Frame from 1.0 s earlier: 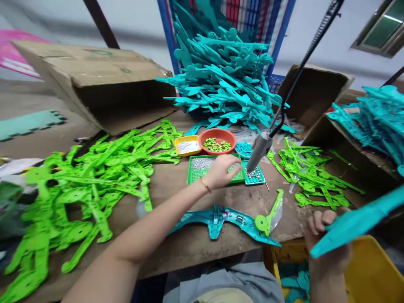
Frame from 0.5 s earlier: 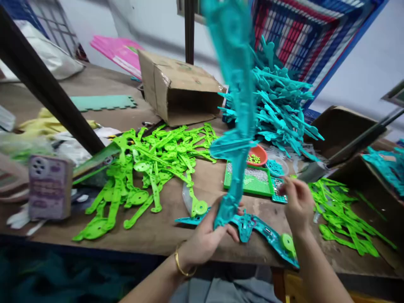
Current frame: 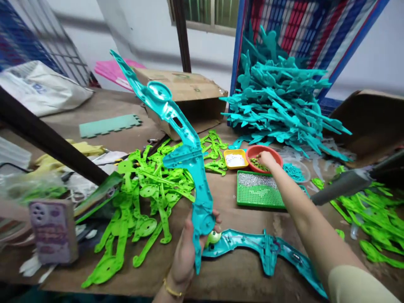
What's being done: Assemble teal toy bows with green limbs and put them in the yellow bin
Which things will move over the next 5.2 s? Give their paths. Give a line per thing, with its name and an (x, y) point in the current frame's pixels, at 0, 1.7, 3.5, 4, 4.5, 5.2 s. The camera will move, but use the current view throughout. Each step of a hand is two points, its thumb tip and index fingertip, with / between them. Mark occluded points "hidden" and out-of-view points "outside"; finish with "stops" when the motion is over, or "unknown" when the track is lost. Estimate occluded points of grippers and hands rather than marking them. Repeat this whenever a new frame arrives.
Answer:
teal bow outer shell half: (191, 153) (231, 164) (213, 156) (204, 201) (264, 269) (267, 271)
small green peg: hidden (246, 246) hidden (284, 220) outside outside
small green peg: hidden hidden hidden (265, 174) (218, 206) hidden
left hand: (191, 219)/(211, 211) (235, 229)/(242, 219) (157, 172)/(169, 176) (143, 202)/(140, 194) (188, 203)/(218, 196) (196, 205)/(221, 202)
right hand: (254, 156)/(256, 155) (245, 250)/(239, 245) (260, 156)/(263, 153) (262, 175)/(261, 171) (224, 207)/(216, 208) (225, 216)/(220, 218)

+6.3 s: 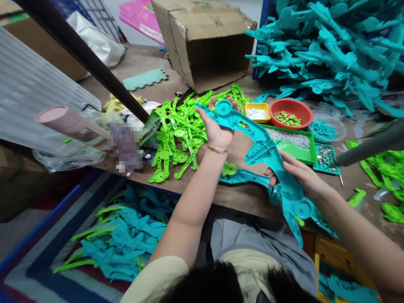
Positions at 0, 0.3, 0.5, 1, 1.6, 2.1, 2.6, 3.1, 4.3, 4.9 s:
teal bow outer shell half: (265, 148) (278, 140) (265, 131) (248, 145) (282, 166) (283, 182) (279, 188) (280, 190) (278, 186) (289, 183)
green limb with clear blade: (228, 168) (228, 168) (228, 168) (228, 168) (228, 168) (228, 168) (228, 168) (228, 164) (256, 163) (276, 160)
green limb with clear blade: (357, 199) (357, 199) (357, 199) (357, 199) (357, 199) (357, 199) (357, 199) (360, 204) (355, 194) (345, 193)
left hand: (195, 104)/(217, 93) (282, 142)/(277, 129) (269, 154)/(271, 138) (204, 138)/(207, 160) (230, 175)/(220, 163) (225, 180)/(218, 169) (220, 194)/(215, 180) (217, 184)/(213, 184) (330, 203)/(317, 197) (332, 220)/(312, 205)
right hand: (284, 160)/(269, 150) (282, 131)/(283, 115) (273, 139)/(265, 130) (276, 155)/(266, 135) (312, 189)/(312, 172) (318, 205)/(317, 184) (313, 206)/(311, 185) (310, 204)/(305, 186) (341, 203)/(336, 189) (362, 203)/(356, 201)

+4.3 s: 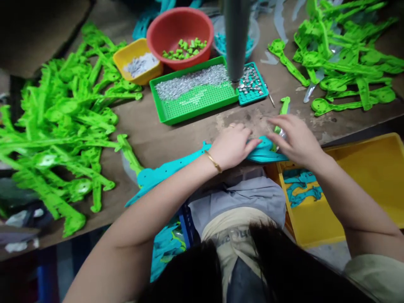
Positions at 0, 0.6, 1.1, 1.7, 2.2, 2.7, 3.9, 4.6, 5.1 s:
teal bow outer shell half: (205, 155) (212, 146) (216, 133) (221, 130) (219, 136) (226, 135) (224, 147) (224, 153) (228, 147)
green limb with clear blade: (129, 157) (188, 119) (198, 119) (212, 111) (211, 109) (229, 101) (196, 117) (183, 122) (176, 125)
green limb with clear blade: (283, 114) (267, 126) (234, 112) (235, 109) (240, 94) (260, 90) (259, 105) (266, 98) (275, 86)
left hand: (259, 141)/(251, 140) (269, 154)/(252, 148) (271, 147)/(246, 145) (267, 142)/(246, 136) (264, 135)/(254, 120) unknown
right hand: (266, 135)/(264, 121) (287, 123)/(285, 121) (288, 130)/(288, 136) (284, 142)/(276, 148) (283, 130)/(274, 136) (287, 125)/(275, 131) (275, 118)/(264, 128) (278, 121)/(268, 129) (285, 116)/(279, 125)

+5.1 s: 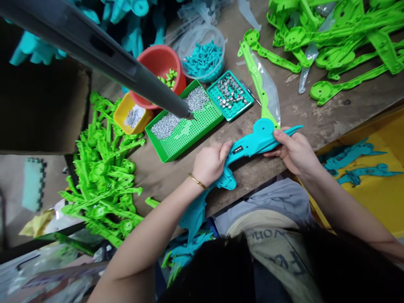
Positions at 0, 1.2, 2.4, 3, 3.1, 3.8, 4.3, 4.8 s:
teal bow outer shell half: (224, 175) (234, 153) (254, 165) (238, 170) (237, 170) (225, 171) (230, 170) (243, 165)
green limb with clear blade: (152, 203) (152, 200) (173, 210) (186, 216) (183, 217) (178, 212) (183, 204) (182, 195)
green limb with clear blade: (262, 84) (302, 70) (290, 121) (244, 138) (240, 139) (204, 153) (211, 144) (254, 110)
left hand: (229, 143)/(223, 160) (215, 176)/(204, 187) (244, 175)/(233, 182) (248, 188)/(236, 173) (247, 197)/(233, 175) (241, 203)/(237, 185) (242, 188)/(232, 169) (239, 175)/(232, 170)
right hand: (275, 131)/(274, 134) (230, 154)/(241, 162) (219, 230)/(225, 223) (228, 226)/(238, 231) (231, 227)/(242, 233) (242, 236)/(251, 243) (235, 235)/(246, 231) (227, 219)/(239, 222)

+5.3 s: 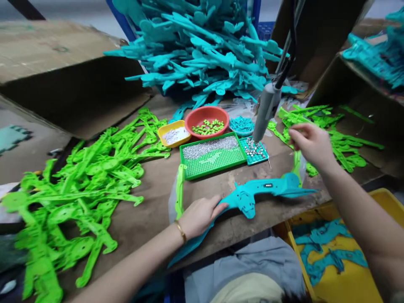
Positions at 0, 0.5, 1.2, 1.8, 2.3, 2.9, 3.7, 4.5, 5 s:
teal bow outer shell half: (244, 199) (230, 206) (227, 203) (228, 206) (233, 208) (241, 196) stops
green limb with clear blade: (178, 194) (165, 201) (167, 202) (165, 201) (166, 204) (178, 200) (174, 210) (177, 216) (175, 218)
green limb with clear blade: (299, 164) (280, 169) (277, 158) (278, 159) (286, 164) (281, 156) (274, 145) stops
gray hanging electric screwdriver: (266, 112) (266, 112) (266, 112) (266, 112) (266, 112) (275, 122) (219, 130) (186, 140) (181, 146)
left hand: (227, 204)/(220, 211) (211, 209)/(204, 216) (208, 210)/(201, 216) (210, 212)/(200, 217) (215, 214)/(205, 219) (209, 196)/(207, 196) (171, 180)/(170, 184) (175, 182)/(173, 185) (173, 181)/(174, 184)

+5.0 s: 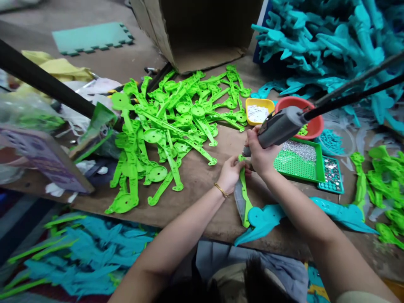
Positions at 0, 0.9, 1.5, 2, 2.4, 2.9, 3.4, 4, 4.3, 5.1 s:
teal bow outer shell half: (303, 210) (303, 210) (303, 210) (303, 210) (299, 199) (299, 199) (312, 208) (314, 214) (303, 200) (303, 200)
green limb with clear blade: (243, 194) (245, 173) (244, 172) (246, 170) stops
gray hanging electric screwdriver: (278, 130) (317, 133) (307, 156) (295, 146) (325, 129) (317, 131) (351, 197) (337, 196) (356, 153) (357, 137)
left hand: (251, 157)/(246, 159) (256, 189)/(243, 168) (256, 186)/(247, 176) (257, 186)/(246, 178) (265, 199)/(247, 178) (264, 197)/(248, 180) (264, 195)/(248, 181) (262, 195)/(248, 180) (258, 193)/(250, 184) (258, 190)/(250, 183)
right hand: (250, 128)/(255, 129) (296, 130)/(296, 132) (268, 161)/(277, 155) (271, 150)/(271, 149) (303, 128)/(304, 130) (299, 129)/(298, 130) (295, 197)/(307, 184) (270, 196)/(276, 184) (312, 149)/(326, 143) (320, 132)/(327, 132)

